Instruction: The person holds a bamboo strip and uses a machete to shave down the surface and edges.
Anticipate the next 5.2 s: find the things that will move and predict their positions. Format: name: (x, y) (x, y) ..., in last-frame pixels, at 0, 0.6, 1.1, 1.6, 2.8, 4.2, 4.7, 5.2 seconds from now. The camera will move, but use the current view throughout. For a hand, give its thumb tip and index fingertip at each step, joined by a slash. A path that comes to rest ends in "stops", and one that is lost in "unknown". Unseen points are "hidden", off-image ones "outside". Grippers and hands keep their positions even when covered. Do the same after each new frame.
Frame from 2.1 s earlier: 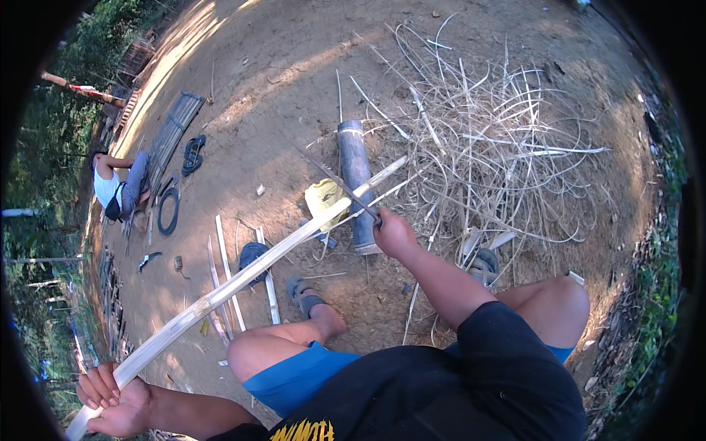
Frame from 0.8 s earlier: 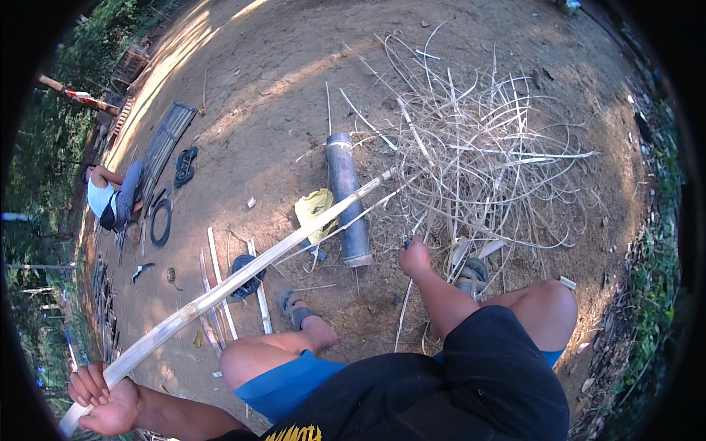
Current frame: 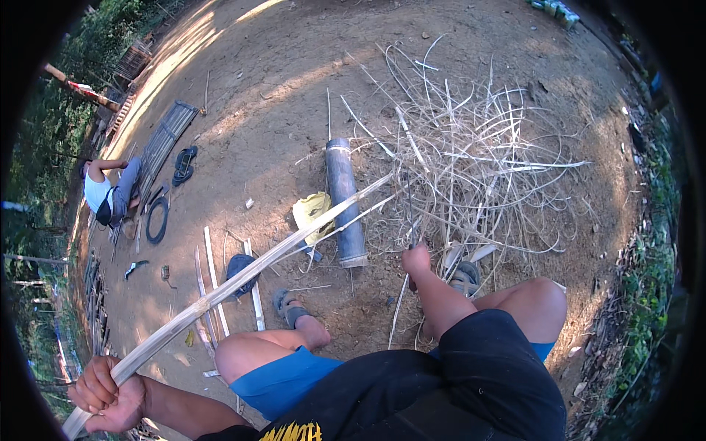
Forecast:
long bamboo strip: (232, 286) (193, 328) (201, 314) (222, 331) (234, 316) (189, 329) (439, 153) (432, 225)
machete with wooden handle: (414, 232) (424, 230) (417, 207) (451, 189) (458, 184) (454, 199) (622, 258) (641, 311)
left hand: (90, 437)/(95, 406) (132, 394)/(133, 348) (113, 412)/(114, 399) (138, 402)/(138, 402) (149, 399)/(152, 402) (127, 359)/(140, 337) (309, 298)/(319, 273) (433, 358)/(445, 333)
right hand: (408, 253)/(415, 249) (411, 257)/(414, 261) (402, 220)/(399, 232) (428, 184)/(420, 184) (419, 189)/(422, 185) (513, 168)/(508, 179) (618, 244)/(612, 242) (612, 330)/(619, 296)

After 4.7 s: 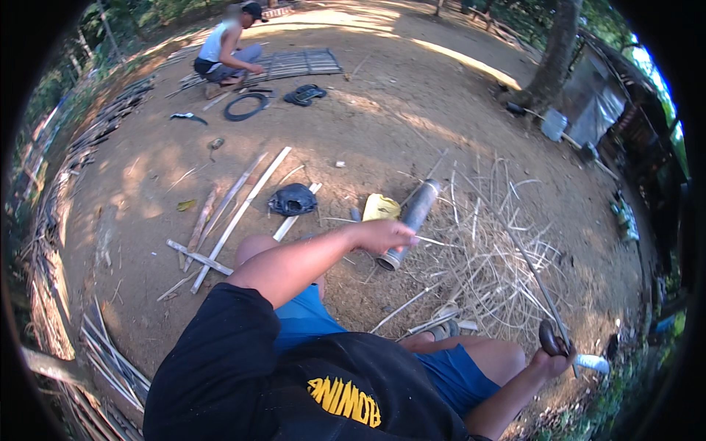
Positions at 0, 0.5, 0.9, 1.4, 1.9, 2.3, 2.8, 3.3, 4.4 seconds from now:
long bamboo strip: (511, 234) (513, 247) (491, 257) (500, 229) (425, 220) (422, 206) (451, 159) (406, 144) (416, 203)
machete with wooden handle: (574, 357) (592, 347) (592, 349) (591, 342) (536, 296) (515, 274) (499, 270) (477, 279) (458, 235)
left hand: (417, 237)/(414, 234) (489, 306)/(482, 311) (530, 304)/(520, 301) (511, 258)/(507, 251) (383, 239)/(396, 237) (345, 233)/(372, 218) (415, 147)/(419, 121) (301, 129)/(298, 120) (307, 252)/(320, 220)
right hand: (575, 346)/(572, 344) (574, 350)/(579, 339) (527, 390)/(558, 347) (529, 363)/(562, 343) (491, 337)/(514, 313) (478, 312)/(497, 290) (461, 313)/(480, 292) (448, 316)/(460, 300) (435, 295)/(450, 274)

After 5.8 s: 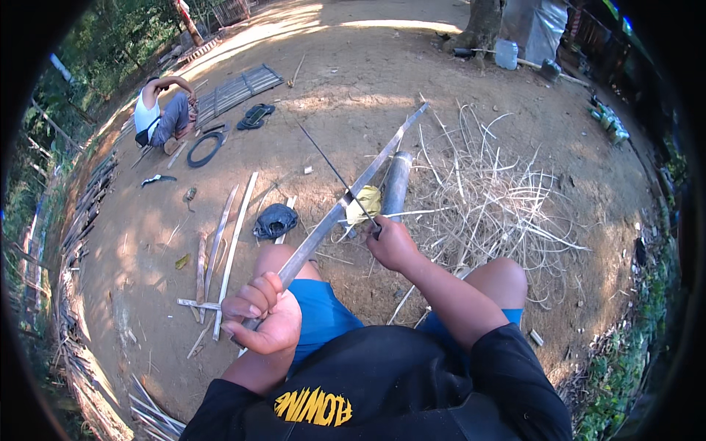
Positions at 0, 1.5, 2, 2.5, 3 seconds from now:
long bamboo strip: (340, 208) (253, 240) (205, 276) (262, 275) (278, 270)
machete with wooden handle: (345, 185) (309, 145) (249, 163) (328, 198) (310, 204)
left hand: (226, 325)/(256, 312) (64, 380)/(78, 371) (176, 385)/(148, 290) (192, 328)/(212, 308) (203, 334)/(228, 327)
right hand: (369, 240)/(371, 233) (326, 208)/(341, 175) (274, 236)/(284, 209) (359, 246)/(361, 234) (352, 238)/(354, 232)

